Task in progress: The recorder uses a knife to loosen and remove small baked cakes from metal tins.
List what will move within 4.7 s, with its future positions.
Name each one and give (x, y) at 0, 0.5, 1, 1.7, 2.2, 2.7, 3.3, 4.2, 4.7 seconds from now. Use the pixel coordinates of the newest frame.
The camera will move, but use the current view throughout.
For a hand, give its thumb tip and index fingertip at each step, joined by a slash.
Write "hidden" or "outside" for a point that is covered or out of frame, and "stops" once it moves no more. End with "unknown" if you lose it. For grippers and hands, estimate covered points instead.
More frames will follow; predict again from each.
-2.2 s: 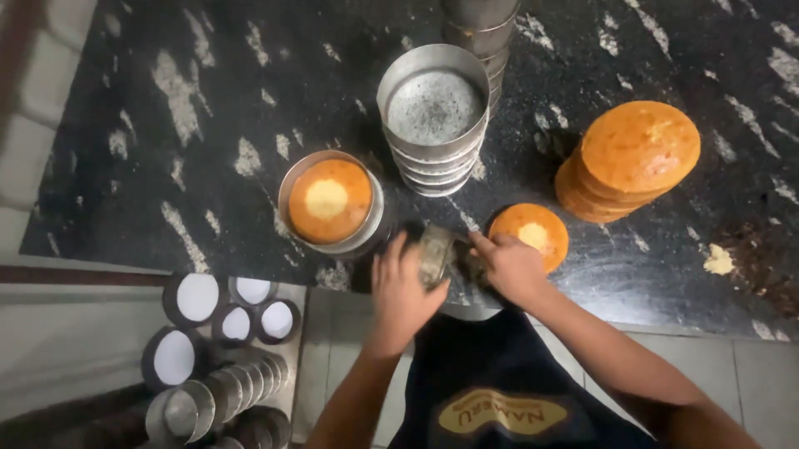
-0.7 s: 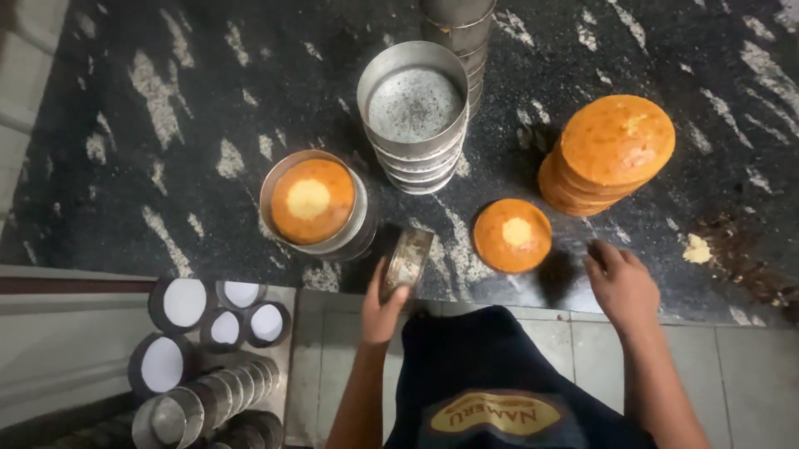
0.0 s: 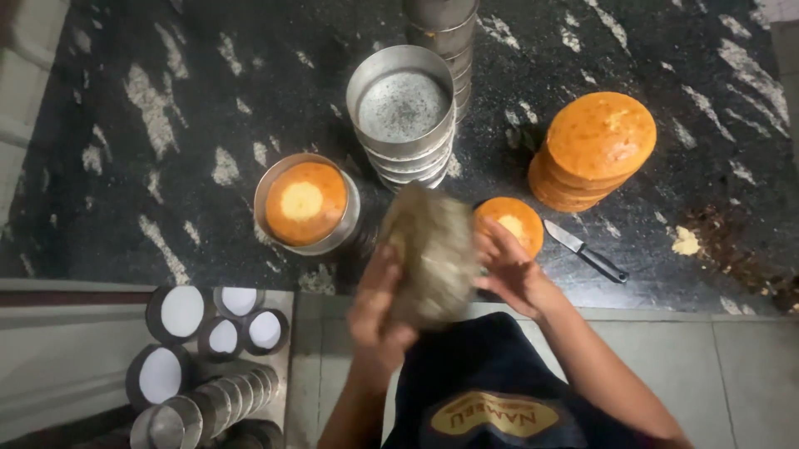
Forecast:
black-handled knife: (584, 251) (584, 251) (584, 251) (584, 251) (572, 236) (596, 236) (470, 273) (559, 269) (707, 318)
worn dark round tin: (428, 256) (485, 286) (405, 252) (426, 236) stops
small golden cake: hidden hidden (533, 255) (501, 225) (519, 230) stops
silver round tin: (306, 205) (306, 205) (306, 205) (306, 205) (305, 198) (285, 209) (398, 205) (515, 198) (662, 257)
golden cake with pale center: (305, 202) (305, 202) (305, 202) (305, 202) (305, 196) (285, 208) (405, 205) (535, 211) (677, 274)
left hand: (406, 324)/(394, 264) (490, 386)/(468, 310) (358, 268)/(389, 249) (323, 290)/(328, 280) (302, 238)/(301, 242) (289, 254)/(284, 245) (394, 271)/(348, 238) (478, 272)/(429, 224) (589, 290)/(571, 238)
right hand: (523, 267)/(484, 224) (514, 272)/(465, 239) (583, 238)/(544, 229) (486, 257)/(496, 208) (588, 251)/(607, 235) (597, 267)/(610, 262) (494, 306)/(493, 272) (550, 314)/(556, 288) (666, 354)/(662, 325)

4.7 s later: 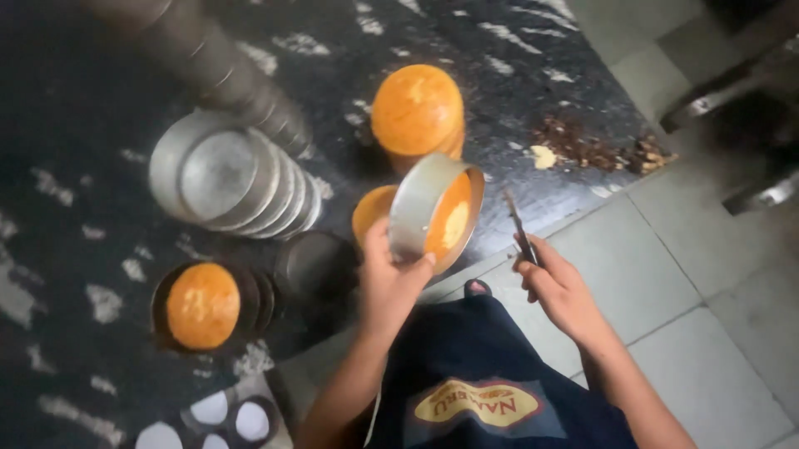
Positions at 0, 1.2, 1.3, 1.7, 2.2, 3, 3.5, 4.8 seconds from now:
black-handled knife: (519, 231) (561, 218) (563, 215) (545, 215) (519, 210) (431, 204) stops
silver round tin: (433, 213) (512, 236) (515, 228) (505, 228) (509, 217) (484, 219) (522, 219) outside
golden cake with pale center: (451, 221) hidden hidden hidden hidden hidden hidden (355, 214)
left hand: (429, 257)/(395, 218) (491, 279)/(475, 245) (510, 261)/(485, 218) (489, 275)/(483, 232) (514, 235)/(493, 180) (487, 254)/(465, 217) (508, 333)/(482, 249) (214, 410)/outside
right hand: (524, 269)/(516, 243) (537, 239)/(532, 226) (539, 244)/(538, 226) (537, 226)/(536, 215) (549, 210)/(548, 195) (528, 181)/(511, 176) (566, 169)/(537, 155) (353, 241)/(333, 181)

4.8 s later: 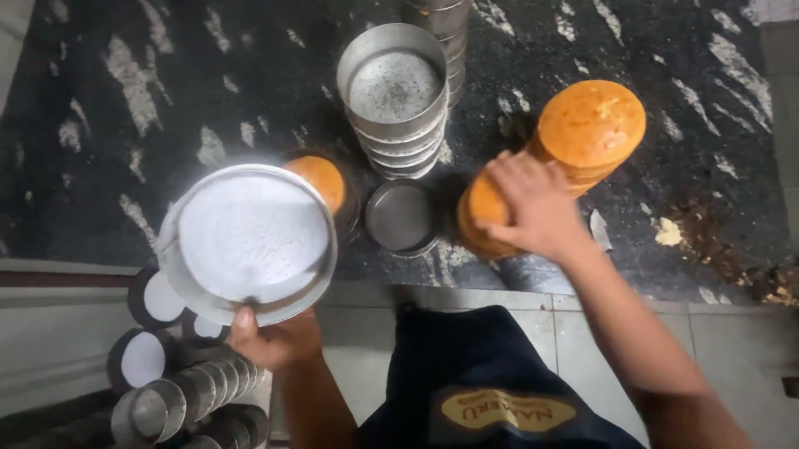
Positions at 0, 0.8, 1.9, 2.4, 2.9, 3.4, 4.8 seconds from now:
black-handled knife: (599, 232) (599, 232) (558, 286) (631, 290) (683, 324) (681, 338) (625, 303)
silver round tin: (248, 244) (407, 222) stops
golden cake with pale center: (494, 203) (506, 219) stops
dark brown round tin: (322, 183) (322, 183) (300, 194) (319, 172) (694, 291) (686, 288) (635, 297)
golden cake with cracked brown base: (318, 181) (318, 181) (294, 190) (316, 175) (690, 287) hidden hidden
left hand: (292, 296)/(244, 318) (375, 241)/(373, 247) (277, 230)/(297, 237) (268, 246)/(288, 234) (582, 269)/(576, 215) (629, 308)/(649, 253) (560, 326)/(580, 293)
right hand: (483, 227)/(498, 163) (544, 258)/(554, 240) (550, 315)/(559, 303) (612, 299)/(623, 293) (642, 320)/(661, 316) (639, 351)/(643, 343) (616, 309)/(607, 312)

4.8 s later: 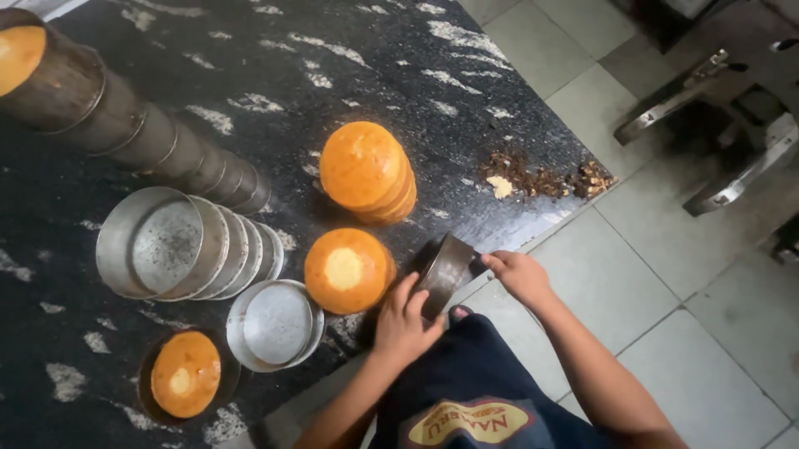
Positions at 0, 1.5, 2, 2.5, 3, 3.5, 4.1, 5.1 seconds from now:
black-handled knife: (478, 257) (494, 251) (440, 218) stops
dark brown round tin: (443, 274) (427, 285) (430, 280) (459, 320) (393, 305) (244, 334) stops
golden cake with cracked brown base: hidden hidden hidden hidden hidden (418, 296) (225, 310) (302, 280)
left hand: (444, 314)/(429, 284) (430, 326)/(399, 286) (426, 305)/(405, 271) (456, 425)/(448, 362) (391, 417)/(357, 350) (217, 373)/(248, 326) (219, 405)/(189, 404) (336, 297)/(311, 286)
right hand: (483, 260)/(484, 264) (504, 258)/(514, 267) (461, 238)/(442, 235) (504, 268)/(443, 220) (477, 258)/(424, 254) (471, 240)/(427, 245) (322, 305)/(287, 229) (367, 225)/(359, 210)

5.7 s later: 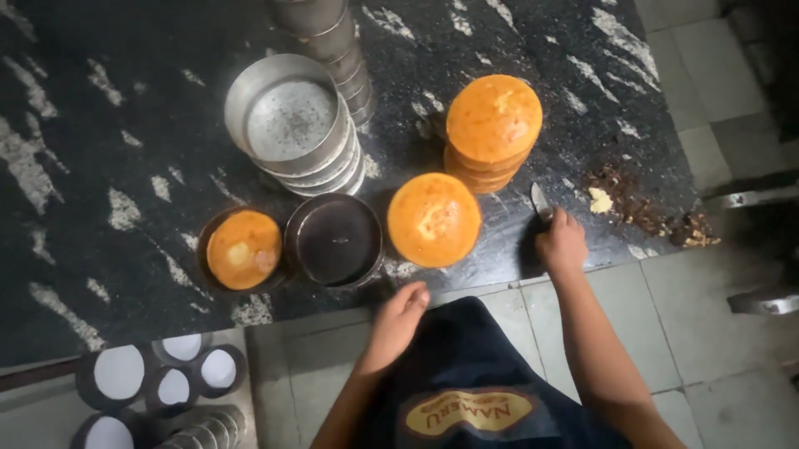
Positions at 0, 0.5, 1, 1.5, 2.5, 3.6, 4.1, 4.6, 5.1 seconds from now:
black-handled knife: (542, 207) (525, 259) (477, 297) (536, 269) (500, 287) (503, 352) (514, 302) (556, 332) (560, 352)
left hand: (423, 294)/(423, 284) (453, 299)/(459, 292) (477, 302)/(500, 250) (466, 315)/(502, 248) (481, 389)/(504, 280) (506, 331)/(504, 361) (490, 316)/(497, 347) (530, 356)/(509, 361) (523, 365)/(514, 393)
right hand: (544, 232)/(554, 212) (533, 263)/(524, 263) (488, 316)/(490, 311) (521, 296)/(520, 292) (505, 297)/(506, 298) (507, 371)/(530, 273) (502, 368)/(478, 311) (637, 341)/(534, 240) (551, 312)/(557, 252)

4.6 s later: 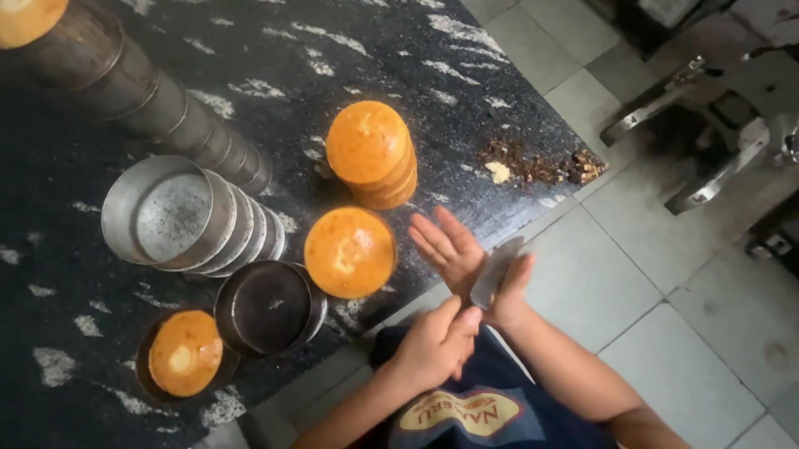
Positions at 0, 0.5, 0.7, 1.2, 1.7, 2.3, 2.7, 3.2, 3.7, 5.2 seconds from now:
black-handled knife: (489, 282) (491, 297) (471, 281) (440, 272) (470, 274) (568, 191) (563, 195) (565, 250) (535, 231) (413, 194)
left hand: (474, 312)/(465, 326) (463, 323)/(473, 350) (453, 301)/(467, 328) (431, 298)/(450, 310) (477, 320)/(463, 288) (497, 294)/(479, 271) (499, 288)/(482, 270) (494, 291)/(478, 277) (440, 306)/(428, 296) (339, 319)/(351, 318)
right hand: (532, 256)/(431, 217) (470, 268)/(465, 216) (511, 320)/(521, 225) (465, 315)/(446, 265) (470, 287)/(471, 276) (576, 205)/(578, 201) (566, 201)/(559, 221) (556, 259)/(556, 275) (526, 253)/(533, 241) (413, 222)/(424, 194)

